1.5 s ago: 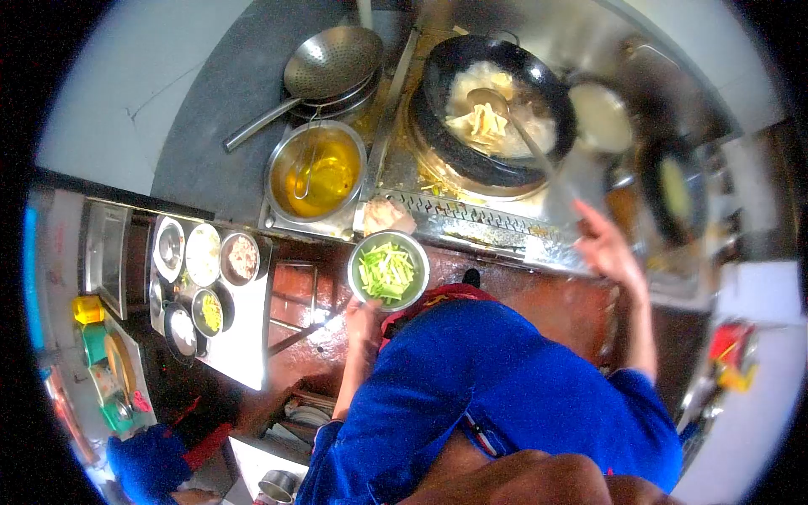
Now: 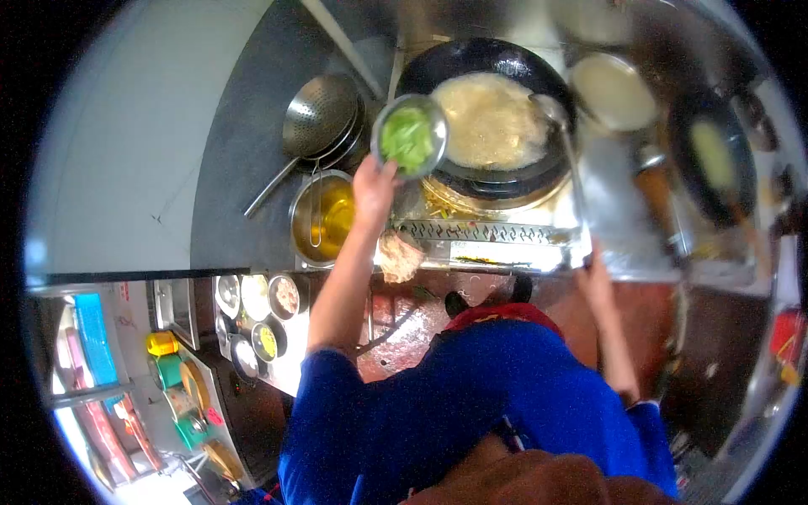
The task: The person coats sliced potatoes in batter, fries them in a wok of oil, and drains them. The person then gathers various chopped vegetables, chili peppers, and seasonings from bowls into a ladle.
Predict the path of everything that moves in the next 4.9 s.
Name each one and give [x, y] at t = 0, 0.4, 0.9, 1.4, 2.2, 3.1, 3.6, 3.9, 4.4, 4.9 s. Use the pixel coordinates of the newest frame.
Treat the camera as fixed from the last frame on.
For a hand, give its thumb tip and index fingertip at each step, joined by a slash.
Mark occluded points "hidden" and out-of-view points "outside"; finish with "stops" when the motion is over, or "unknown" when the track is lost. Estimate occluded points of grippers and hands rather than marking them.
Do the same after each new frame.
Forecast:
long steel ladle: [571, 164] [571, 164] [571, 164] [571, 164] [571, 164] [571, 164] [571, 164] [571, 164] [571, 164] [538, 37]
small steel bowl: [409, 136] [396, 72] [322, 332] [301, 374] [329, 482] [330, 491] stops
beige cloth: [399, 256] [399, 256] [399, 256] [399, 256] [399, 256] [399, 256] [417, 250] [443, 242] [503, 187] [506, 187]
green vegetable strips: [407, 136] [453, 135] hidden hidden hidden hidden hidden hidden hidden hidden
left hand: [390, 163]/[392, 158] [395, 111]/[394, 110] [330, 349]/[329, 343] [309, 385]/[310, 384] [332, 482]/[333, 481] [392, 290]/[395, 274] [412, 250]/[407, 238] [422, 236]/[444, 215] [491, 187]/[500, 180] [499, 175]/[499, 175]
right hand: [580, 268]/[594, 235] [584, 269]/[594, 241] [584, 258]/[594, 234] [586, 234]/[596, 219] [518, 220]/[528, 206] [561, 274]/[569, 263] [580, 275]/[589, 254] [591, 272]/[598, 244] [602, 266]/[604, 243] [589, 103]/[585, 79]

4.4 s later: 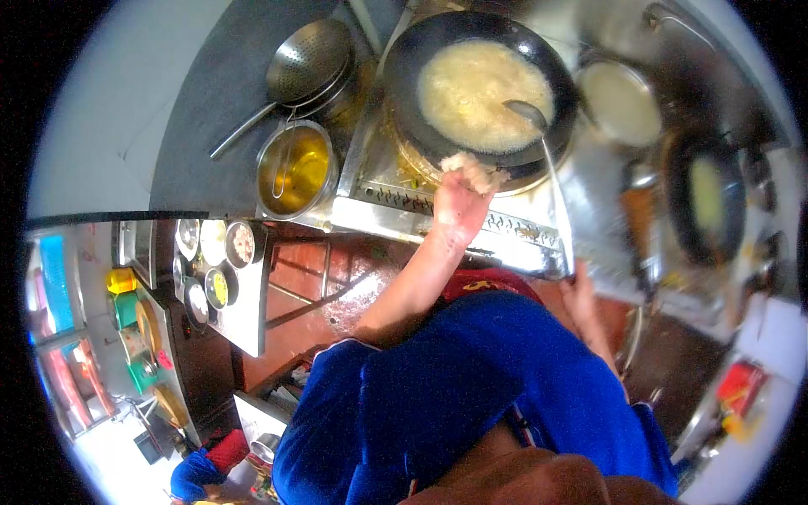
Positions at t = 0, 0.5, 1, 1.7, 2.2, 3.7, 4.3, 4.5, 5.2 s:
long steel ladle: [550, 162] [556, 21] [515, 30] outside outside outside [443, 73] [435, 92] [279, 221]
black wok: [481, 93] [481, 90] [493, 96] [412, 59] [393, 39] outside [451, 132] [467, 171] [486, 194]
beige cloth: [475, 173] [480, 173] [447, 174] [319, 149] [305, 133] [314, 115] [358, 235] [381, 269] [366, 297]
potato slices: [484, 96] [483, 97] [474, 92] [366, 70] [331, 64] [305, 69] stops
left hand: [460, 172]/[471, 165] [473, 160]/[473, 159] [430, 161]/[431, 154] [286, 136]/[296, 123] [272, 123]/[277, 116] [289, 110]/[285, 117] [336, 225]/[340, 218] [362, 264]/[363, 248] [388, 298]/[394, 288]
right hand: [565, 281]/[573, 257] [595, 106]/[598, 80] [595, 87]/[585, 74] [453, 25]/outside outside outside [530, 169]/[541, 119] [492, 269]/[513, 213] [279, 282]/[291, 253]

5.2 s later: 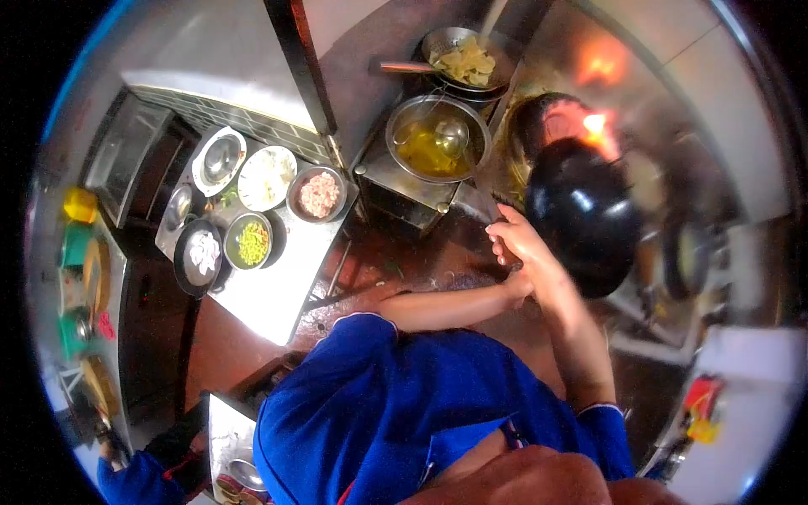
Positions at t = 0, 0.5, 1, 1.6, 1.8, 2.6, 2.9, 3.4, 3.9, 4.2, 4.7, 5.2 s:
long steel ladle: [473, 174] [540, 193] [606, 298] [576, 450] [537, 485] outside outside outside outside outside outside outside
beige cloth: [533, 266] [530, 280] [503, 344] [531, 449] [506, 478] outside outside outside outside outside outside [521, 504]
chopped red chili pieces: hidden hidden hidden hidden hidden hidden hidden hidden hidden outside [484, 504] [492, 500]
left hand: [541, 274]/[542, 268] [539, 285]/[544, 284] [505, 341]/[511, 338] [531, 454]/[543, 446] [504, 483]/[517, 476] outside outside outside outside outside outside outside
right hand: [490, 229]/[491, 207] [566, 300]/[557, 273] [541, 382]/[574, 361] [482, 479]/[485, 472] outside [372, 504]/outside outside outside outside outside outside outside

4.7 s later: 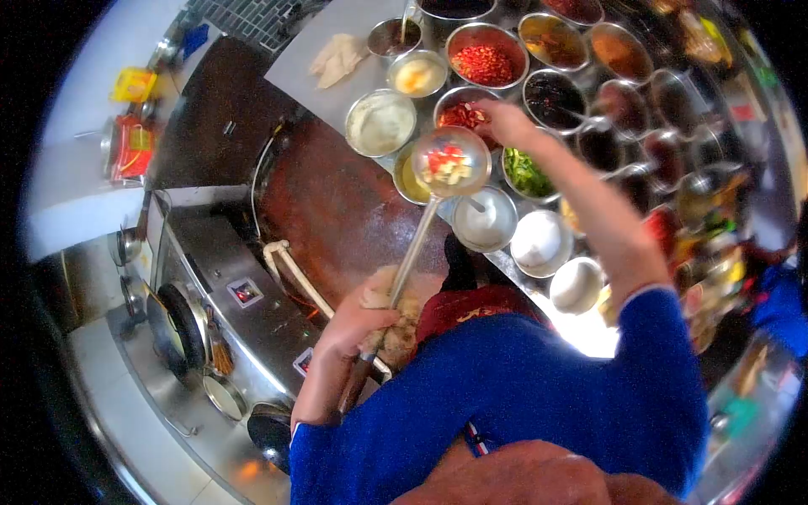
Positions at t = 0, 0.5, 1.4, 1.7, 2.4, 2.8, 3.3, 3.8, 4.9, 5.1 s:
long steel ladle: [420, 234] [391, 231] [395, 230] [332, 279] [308, 462] [295, 471] [291, 472] [262, 464] [474, 234] [506, 224]
black wok: [271, 436] [271, 436] [271, 436] [271, 436] [271, 436] [271, 436] [295, 443] [283, 452] hidden hidden
beige cloth: [391, 316] [370, 294] [377, 292] [347, 326] [344, 460] [343, 477] [332, 464] [303, 468] [460, 301] [479, 292]
garlic pieces: [451, 172] [418, 169] [419, 165] [368, 280] [311, 437] [299, 473] [299, 473] hidden hidden hidden
chopped red chili pieces: [444, 157] [427, 157] [430, 152] [342, 175] [281, 453] [303, 488] [303, 488] [280, 476] hidden hidden
left hand: [402, 318]/[410, 276] [375, 295]/[382, 263] [381, 296]/[386, 266] [349, 323]/[352, 301] [334, 465]/[330, 456] [341, 485]/[336, 476] [330, 468]/[330, 468] [301, 467]/[295, 460] [450, 302]/[466, 292] [478, 293]/[489, 270]
right hand: [480, 126]/[477, 109] [463, 120]/[462, 111] [497, 104]/[499, 96] [457, 267]/[452, 261] [347, 457]/[341, 450] [297, 459]/[290, 465] [300, 457]/[290, 463] [302, 466]/[280, 459] [639, 257]/[640, 253] [652, 201]/[656, 195]

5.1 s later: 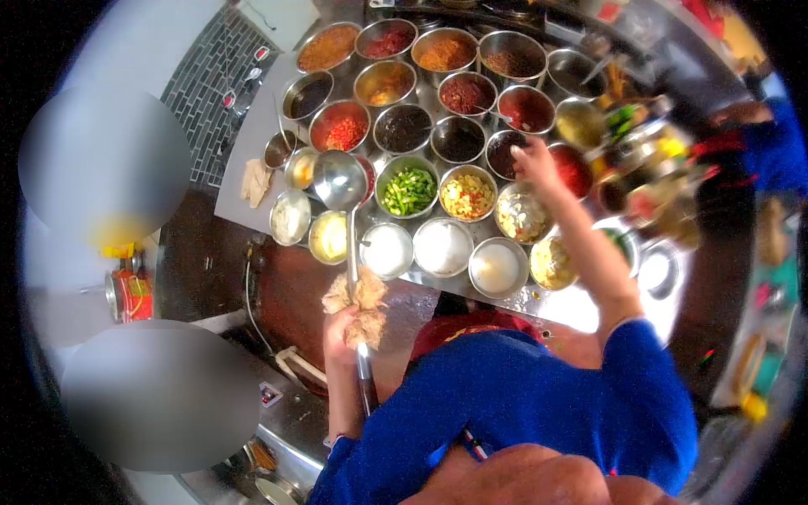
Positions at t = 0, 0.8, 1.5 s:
long steel ladle: [352, 246] [487, 207] [462, 207]
beige cloth: [357, 307] [451, 244] [444, 264]
left hand: [351, 307]/[362, 288] [455, 251]/[462, 228] [451, 265]/[453, 240]
right hand: [514, 149]/[523, 141] [656, 216]/[651, 209] [563, 174]/[565, 165]

